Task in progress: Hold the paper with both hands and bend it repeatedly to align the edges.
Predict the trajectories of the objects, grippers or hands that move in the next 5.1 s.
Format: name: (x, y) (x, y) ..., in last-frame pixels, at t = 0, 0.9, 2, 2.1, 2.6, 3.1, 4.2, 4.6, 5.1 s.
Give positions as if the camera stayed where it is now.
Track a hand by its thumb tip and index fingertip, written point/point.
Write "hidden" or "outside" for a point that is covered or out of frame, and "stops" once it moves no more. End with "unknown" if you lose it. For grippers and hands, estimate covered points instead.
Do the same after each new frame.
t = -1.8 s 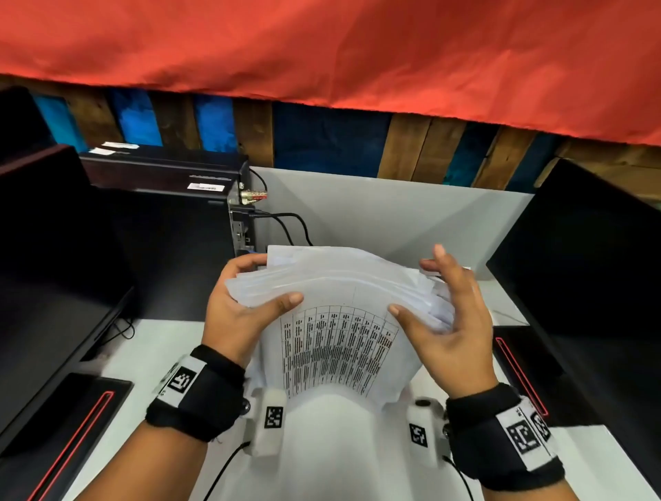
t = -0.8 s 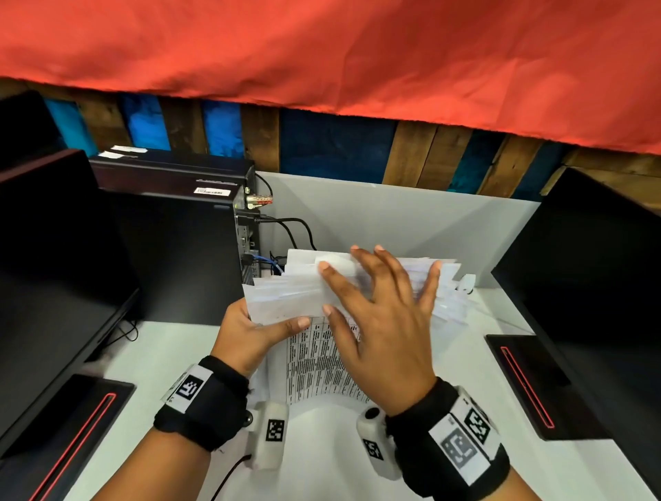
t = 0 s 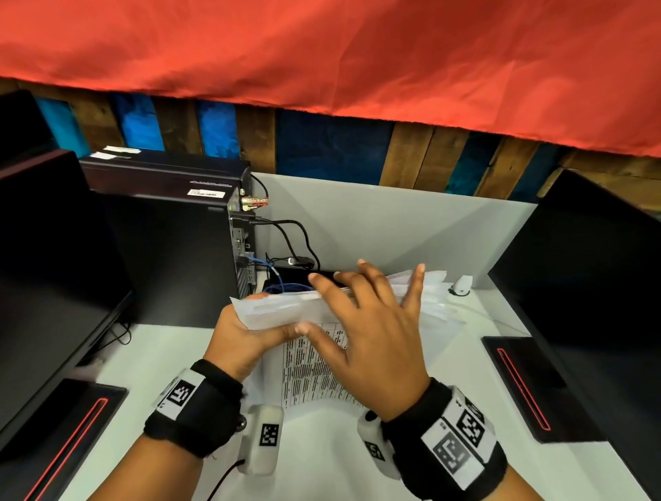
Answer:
stack of printed white paper: (330, 341) (326, 327) (335, 349) (337, 351) (336, 355) (334, 356) (335, 360) (333, 361) (342, 364)
left hand: (303, 332)/(295, 300) (290, 322)/(276, 293) (302, 274)/(287, 282) (296, 273)/(285, 279) (307, 279)/(293, 257) (248, 288)/(252, 288) (275, 281)/(268, 289) (272, 285)/(273, 300) (283, 297)/(293, 293)
right hand: (304, 319)/(315, 278) (367, 338)/(381, 305) (387, 318)/(399, 303) (393, 318)/(406, 313) (393, 327)/(396, 307) (402, 325)/(411, 306) (386, 336)/(401, 303) (392, 347)/(421, 318) (400, 345)/(437, 319)

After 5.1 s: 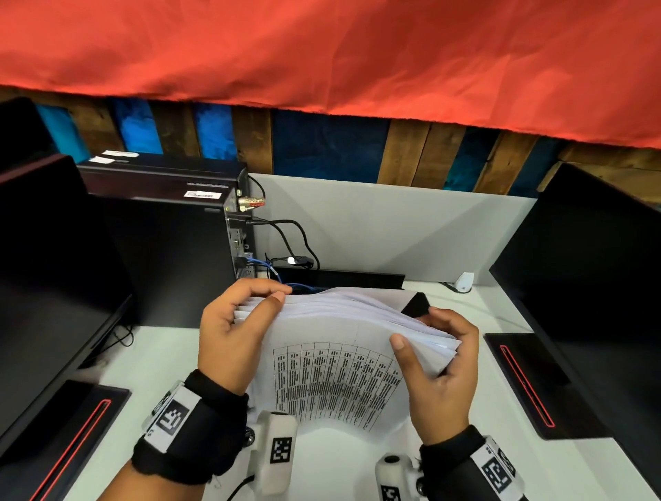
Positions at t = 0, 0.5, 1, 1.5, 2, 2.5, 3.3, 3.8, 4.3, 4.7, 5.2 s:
stack of printed white paper: (337, 362) (334, 361) (332, 361) (330, 355) (331, 361) (337, 319) (324, 356) (327, 358) (323, 361) (325, 356) (325, 356)
left hand: (277, 296)/(288, 292) (274, 301)/(279, 295) (262, 285)/(271, 294) (246, 286)/(252, 304) (276, 298)/(261, 293) (304, 310)/(294, 289) (271, 285)/(266, 291) (264, 303)/(267, 300) (268, 291)/(267, 293) (299, 333)/(276, 297) (296, 329)/(266, 286)
right hand: (396, 342)/(432, 315) (392, 342)/(420, 320) (394, 339)/(404, 332) (368, 360)/(431, 284) (377, 365)/(380, 320) (383, 311)/(397, 289) (375, 337)/(393, 304) (381, 342)/(440, 300) (378, 333)/(396, 305) (379, 339)/(405, 303) (378, 326)/(388, 298)

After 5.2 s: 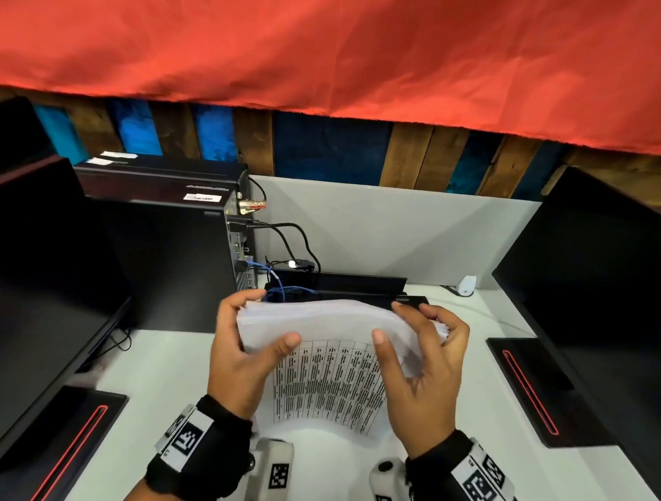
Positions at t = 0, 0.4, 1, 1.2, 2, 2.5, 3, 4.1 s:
stack of printed white paper: (328, 367) (322, 356) (335, 339) (341, 348) (342, 355) (342, 340) (338, 350) (361, 341)
left hand: (299, 340)/(267, 293) (281, 284)/(263, 270) (310, 349)/(295, 314) (312, 335)/(301, 303) (308, 326)/(289, 290) (300, 314)/(276, 277) (282, 273)/(291, 269) (332, 300)/(310, 277)
right hand: (382, 335)/(393, 307) (372, 329)/(390, 302) (371, 341)/(382, 310) (380, 330)/(392, 305) (395, 334)/(424, 300) (394, 318)/(443, 290) (383, 321)/(399, 294) (407, 313)/(444, 265)

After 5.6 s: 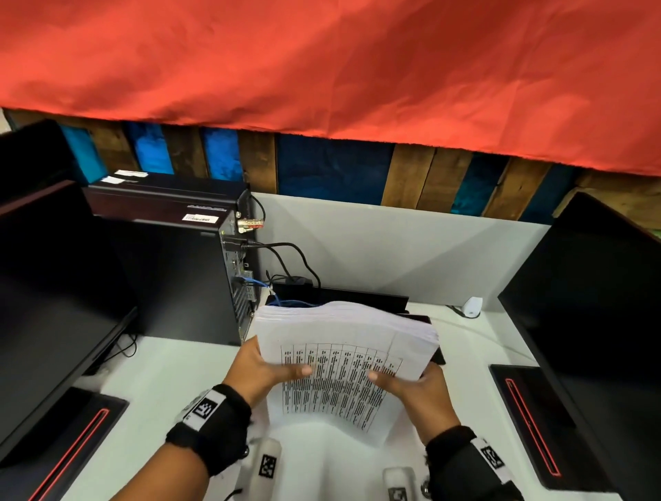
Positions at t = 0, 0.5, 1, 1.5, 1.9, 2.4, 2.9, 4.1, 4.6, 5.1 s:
stack of printed white paper: (339, 368) (339, 361) (339, 362) (339, 358) (342, 358) (343, 369) (347, 366) (353, 359) (354, 381) (354, 366)
left hand: (318, 373)/(303, 331) (311, 340)/(304, 310) (281, 288)/(289, 288) (318, 334)/(297, 297) (307, 340)/(303, 309) (312, 356)/(306, 321) (315, 367)/(305, 327) (296, 284)/(284, 268) (309, 339)/(312, 327) (285, 358)/(283, 345)
right hand: (367, 377)/(381, 343) (378, 344)/(384, 323) (388, 336)/(404, 307) (379, 351)/(402, 321) (387, 345)/(395, 322) (390, 355)/(395, 330) (384, 369)/(393, 339) (390, 352)/(395, 331) (393, 374)/(407, 348) (407, 389)/(418, 380)

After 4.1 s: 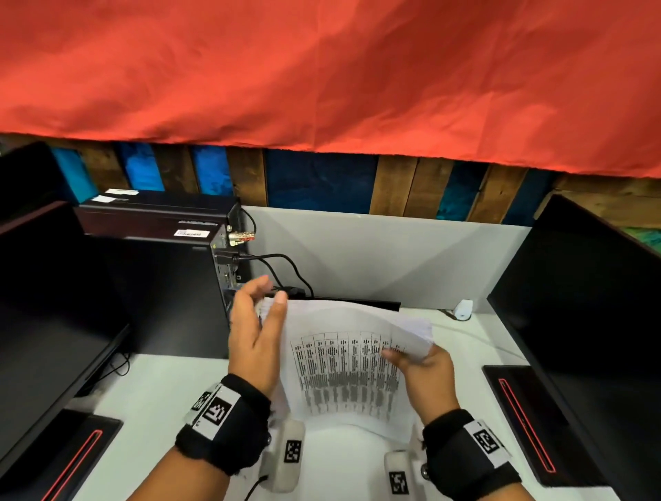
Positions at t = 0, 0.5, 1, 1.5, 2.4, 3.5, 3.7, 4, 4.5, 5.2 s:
stack of printed white paper: (346, 364) (347, 386) (348, 371) (341, 394) (336, 405) (335, 397) (335, 400) (334, 402) (341, 379) (339, 397)
left hand: (287, 293)/(275, 278) (302, 347)/(304, 334) (279, 367)/(277, 354) (277, 392)/(271, 377) (255, 363)/(251, 361) (281, 392)/(250, 349) (274, 406)/(253, 366) (271, 406)/(257, 370) (258, 380)/(261, 365) (267, 393)/(265, 376)
right hand: (382, 355)/(387, 335) (385, 377)/(398, 351) (400, 392)/(411, 383) (403, 408)/(408, 393) (400, 404)/(415, 371) (406, 398)/(414, 376) (403, 400)/(408, 376) (398, 404)/(403, 377) (412, 385)/(422, 368) (407, 400)/(411, 385)

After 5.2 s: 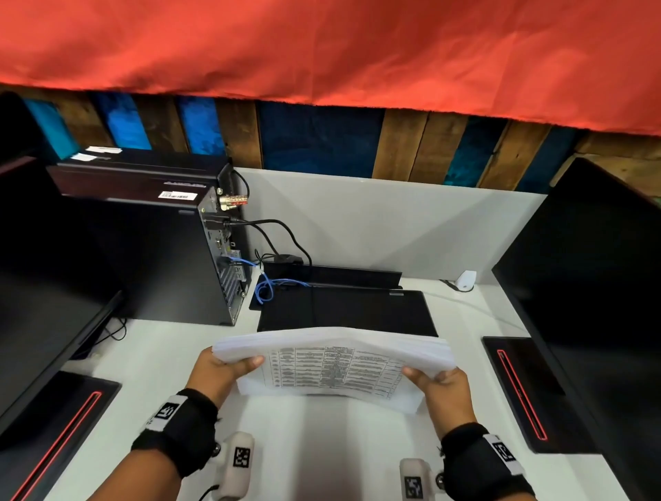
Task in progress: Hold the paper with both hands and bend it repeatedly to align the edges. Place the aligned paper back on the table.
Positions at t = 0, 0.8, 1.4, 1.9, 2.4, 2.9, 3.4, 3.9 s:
stack of printed white paper: (335, 367) (336, 347) (337, 359) (333, 356) (327, 375) (314, 350) (370, 349) (408, 386)
left hand: (261, 361)/(259, 345) (261, 338)/(256, 333) (255, 387)/(246, 377) (261, 366)/(259, 351) (267, 376)/(262, 351) (271, 369)/(225, 332) (314, 364)/(313, 337) (361, 382)/(358, 372)
right hand: (403, 371)/(408, 356) (415, 351)/(425, 339) (397, 394)/(400, 399) (396, 375)/(403, 359) (375, 377)/(369, 344) (369, 334)/(358, 331) (411, 375)/(415, 351) (475, 398)/(474, 387)

